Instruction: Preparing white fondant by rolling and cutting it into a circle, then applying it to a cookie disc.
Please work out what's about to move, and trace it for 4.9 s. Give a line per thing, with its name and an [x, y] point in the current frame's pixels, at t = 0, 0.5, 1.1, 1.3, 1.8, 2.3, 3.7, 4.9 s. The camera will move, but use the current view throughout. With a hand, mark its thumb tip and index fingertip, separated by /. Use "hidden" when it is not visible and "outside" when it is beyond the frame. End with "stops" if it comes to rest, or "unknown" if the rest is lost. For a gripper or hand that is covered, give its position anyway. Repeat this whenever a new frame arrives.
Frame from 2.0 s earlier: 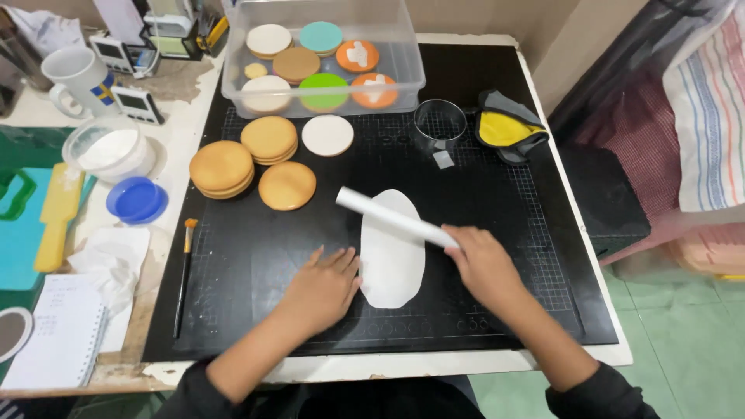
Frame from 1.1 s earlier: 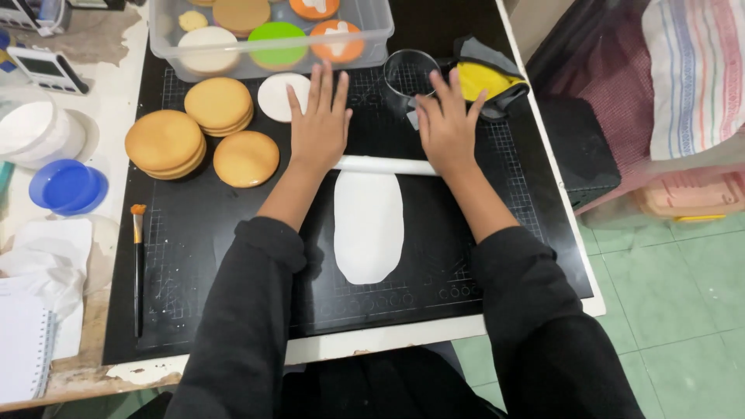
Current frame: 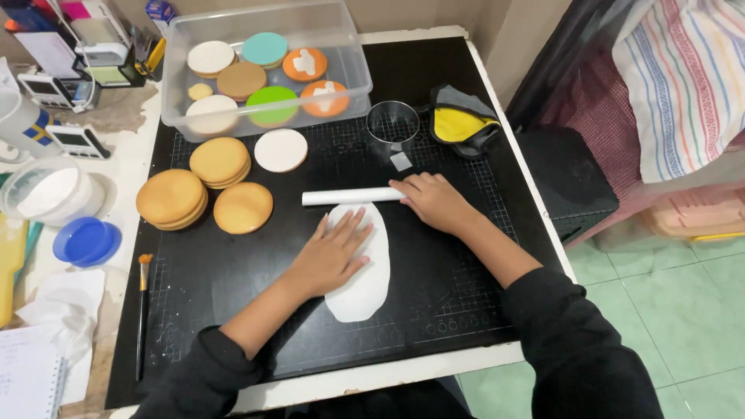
white rolling pin: [363, 196] [360, 278] [350, 205] [354, 207] [348, 226] [352, 252] [354, 312] [370, 265]
left hand: [368, 262]/[372, 228] [338, 324]/[325, 282] [313, 163]/[293, 137] [318, 169]/[319, 144] [336, 225]/[318, 197] [326, 286]/[332, 252] [313, 302]/[299, 277] [338, 258]/[325, 235]
right hand: [399, 202]/[396, 188] [404, 276]/[383, 262] [358, 148]/[368, 121] [351, 163]/[347, 147] [359, 195]/[361, 181] [384, 250]/[378, 225] [397, 324]/[373, 301] [394, 245]/[394, 219]

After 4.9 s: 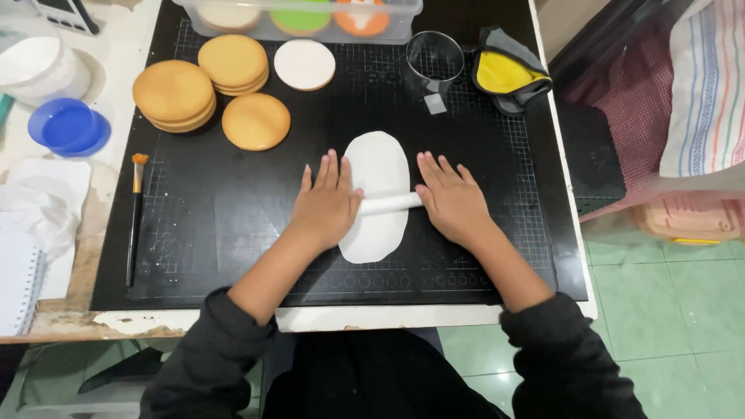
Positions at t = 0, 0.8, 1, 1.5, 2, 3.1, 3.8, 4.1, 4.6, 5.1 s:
white rolling pin: [389, 204] [409, 291] [405, 300] [391, 226] [386, 155] [386, 137] [407, 122] [401, 118] stops
round metal ring cutter: [434, 62] [434, 62] [434, 62] [434, 62] [434, 62] [434, 62] [434, 62] [434, 62] [425, 125] [376, 216]
left hand: [358, 190]/[344, 164] [404, 224]/[416, 192] [391, 176]/[399, 145] [372, 274]/[377, 233] [359, 105]/[342, 79] [351, 103]/[341, 67] [384, 92]/[370, 56] [403, 129]/[403, 93] [370, 289]/[377, 238] [360, 291]/[353, 251]
right hand: [419, 187]/[421, 160] [452, 280]/[436, 262] [451, 282]/[434, 265] [428, 238]/[418, 215] [417, 97]/[434, 83] [384, 102]/[389, 71] [443, 82]/[458, 61] [438, 80]/[446, 65] [435, 167]/[442, 163] [399, 250]/[402, 237]

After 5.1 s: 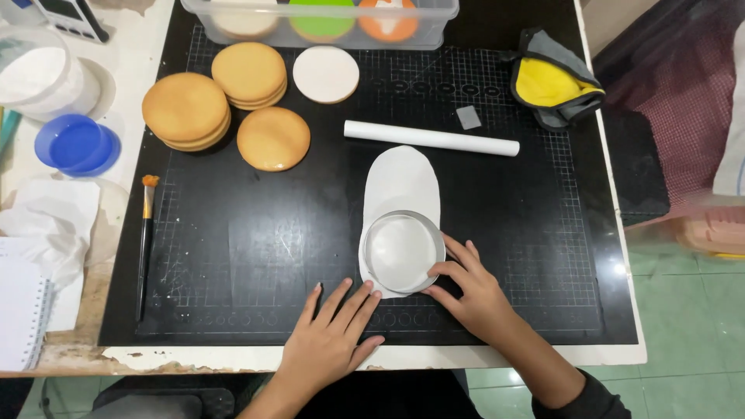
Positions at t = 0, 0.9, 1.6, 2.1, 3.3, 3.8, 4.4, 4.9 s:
round metal ring cutter: [403, 251] [401, 259] [402, 261] [401, 261] [392, 257] [398, 264] [399, 267] [403, 259]
left hand: [385, 337]/[378, 293] [388, 339]/[377, 290] [389, 343]/[376, 294] [389, 341]/[376, 295] [370, 337]/[374, 300] [361, 340]/[363, 312] [355, 306]/[363, 277] [372, 249]/[373, 228]
right hand: [427, 289]/[431, 276] [433, 295]/[432, 272] [434, 295]/[432, 274] [437, 293]/[433, 272] [364, 277]/[368, 224] [364, 280]/[362, 245] [362, 283]/[363, 242] [440, 245]/[431, 227]

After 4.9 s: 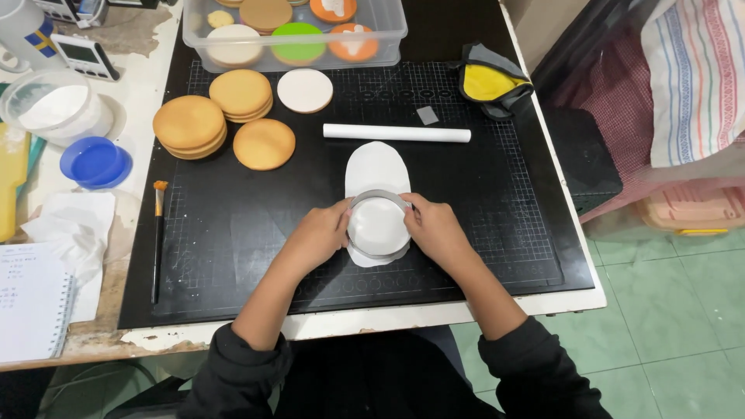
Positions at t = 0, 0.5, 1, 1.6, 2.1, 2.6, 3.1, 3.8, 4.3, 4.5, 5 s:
round metal ring cutter: [378, 225] [379, 224] [379, 224] [390, 165] [379, 167] [377, 165] [377, 166] [376, 165] [378, 165] [377, 163] [373, 159]
left hand: [349, 212]/[350, 201] [350, 217]/[351, 204] [350, 217]/[348, 204] [333, 139]/[344, 136] [339, 169]/[342, 159] [342, 175]/[342, 161] stops
right hand: [408, 212]/[401, 200] [410, 211]/[402, 198] [409, 209]/[403, 199] [423, 154]/[417, 144] [407, 152]/[403, 146] [406, 150]/[401, 145] [405, 155]/[404, 152] [405, 153]/[401, 151] [405, 152]/[401, 150] [401, 150]/[402, 145] [348, 178]/[350, 140]

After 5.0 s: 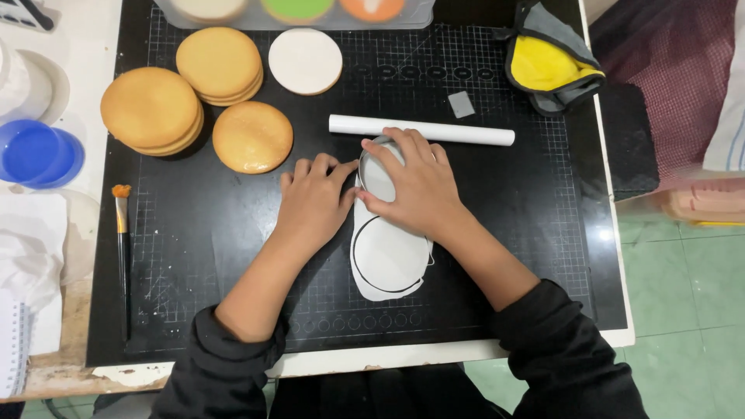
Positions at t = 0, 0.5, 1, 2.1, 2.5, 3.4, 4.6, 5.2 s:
round metal ring cutter: [393, 172] [392, 174] [395, 174] [398, 173] [398, 170] [459, 55] [451, 65] [451, 65]
white fondant trimmings: hidden hidden hidden hidden hidden hidden [392, 217] [417, 281]
left hand: [352, 192]/[353, 168] [352, 190]/[351, 170] [343, 174]/[343, 159] [369, 167]/[369, 149] [369, 161]/[369, 145] [352, 204]/[354, 187] [356, 209]/[354, 206] [400, 281]/[404, 250]
right hand: [360, 194]/[364, 144] [360, 194]/[359, 158] [362, 196]/[359, 163] [433, 163]/[427, 146] [436, 161]/[431, 147] [487, 69]/[487, 60] [434, 220]/[433, 212] [467, 292]/[453, 237]

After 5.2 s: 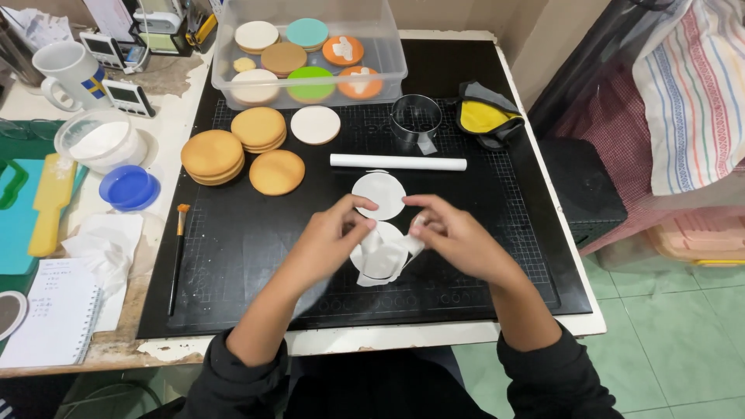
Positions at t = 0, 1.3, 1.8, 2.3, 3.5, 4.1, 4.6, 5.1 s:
glossy golden cookie disc: [276, 171] [276, 171] [276, 171] [276, 171] [137, 417] [160, 403] [172, 308] [234, 265]
black-handled paintbrush: [177, 258] [177, 258] [177, 258] [177, 258] [169, 266] [131, 175] [162, 168] [264, 291]
white fondant trimmings: [390, 247] [459, 201] stops
left hand: [370, 227]/[373, 210] [359, 156]/[362, 152] [282, 173]/[248, 163] [211, 187]/[230, 191] outside outside/[100, 413] [83, 361]/[120, 311] [135, 295]/[197, 254]
right hand: [416, 232]/[406, 201] [443, 176]/[442, 169] [341, 167]/[336, 154] [293, 132]/[300, 150] [169, 274]/[167, 275] [115, 182]/[112, 180] [152, 170]/[149, 163] [274, 304]/[272, 303]

